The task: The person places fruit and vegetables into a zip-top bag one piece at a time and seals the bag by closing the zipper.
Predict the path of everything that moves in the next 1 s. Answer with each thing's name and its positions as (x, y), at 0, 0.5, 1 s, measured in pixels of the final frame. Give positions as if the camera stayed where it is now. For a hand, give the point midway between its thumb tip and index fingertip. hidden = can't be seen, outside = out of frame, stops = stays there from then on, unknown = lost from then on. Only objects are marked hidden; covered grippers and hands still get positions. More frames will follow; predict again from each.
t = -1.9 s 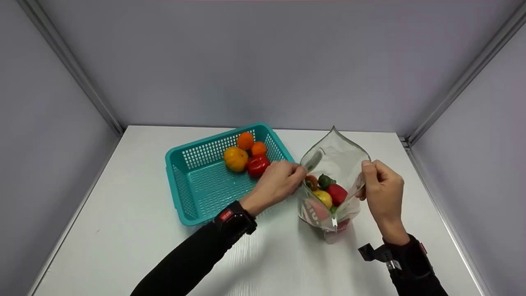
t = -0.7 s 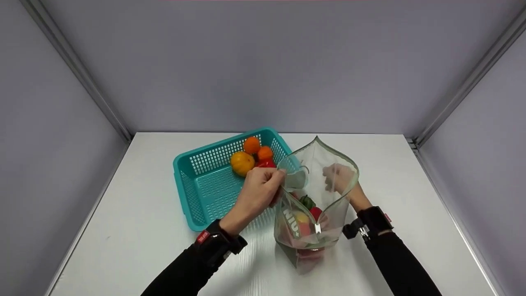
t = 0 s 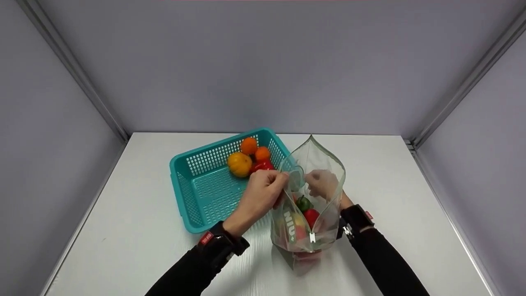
clear zip-top bag: (308, 206) (308, 206) (338, 192)
left hand: (282, 185) (283, 182) (305, 162)
right hand: (307, 180) (350, 171) (381, 163)

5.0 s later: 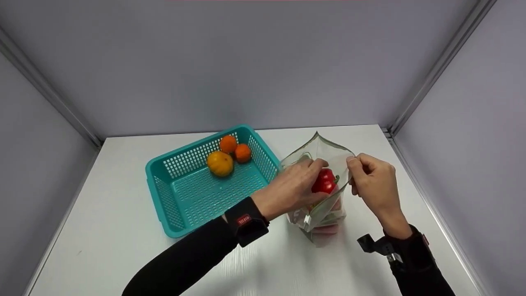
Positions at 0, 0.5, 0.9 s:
red bell pepper: (325, 182) (320, 195) (320, 195)
left hand: (326, 181) (267, 173) (242, 206)

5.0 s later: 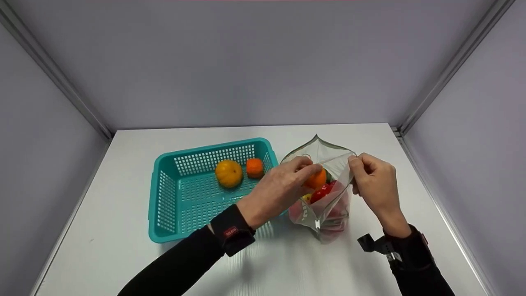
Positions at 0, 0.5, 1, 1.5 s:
small orange: (316, 178) (308, 189) (303, 187) (303, 187)
left hand: (318, 181) (315, 184) (265, 172) (237, 167)

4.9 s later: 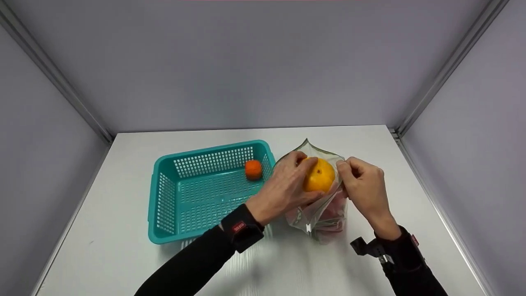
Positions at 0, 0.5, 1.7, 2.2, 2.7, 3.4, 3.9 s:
clear zip-top bag: (321, 203) (322, 200) (313, 190) stops
yellow bell pepper: (319, 176) (322, 183) (311, 197) stops
small orange: (253, 169) (253, 169) (258, 168) (258, 169) (258, 173) (254, 156) (259, 159)
left hand: (319, 178) (322, 181) (260, 166) (256, 167) (257, 166) (254, 158) (257, 161)

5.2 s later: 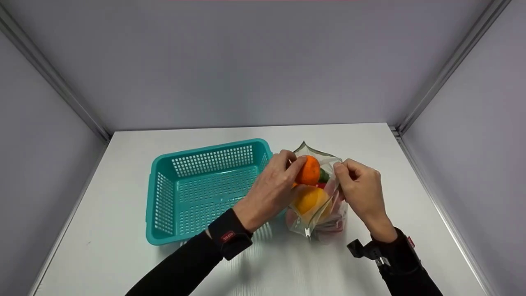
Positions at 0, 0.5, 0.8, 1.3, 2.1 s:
clear zip-top bag: hidden (316, 193) (313, 190) (319, 182) (323, 175)
red bell pepper: (321, 186) (321, 186) (321, 186) (327, 180) (320, 172)
small orange: hidden (292, 192) (292, 192) (305, 191) (315, 189)
yellow bell pepper: (311, 201) (311, 201) (311, 201) (326, 194) (336, 183)

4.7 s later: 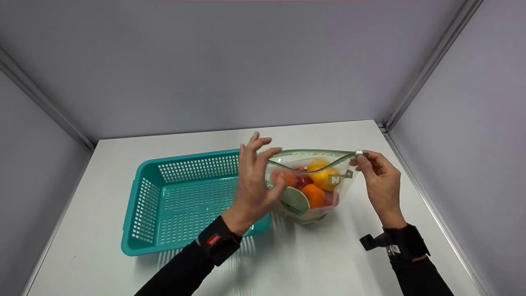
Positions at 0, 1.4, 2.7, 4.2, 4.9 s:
left hand: (280, 161) (339, 177) (307, 162) (281, 163) (269, 163)
right hand: (357, 156) (346, 166) (362, 161) (370, 162) (373, 162)

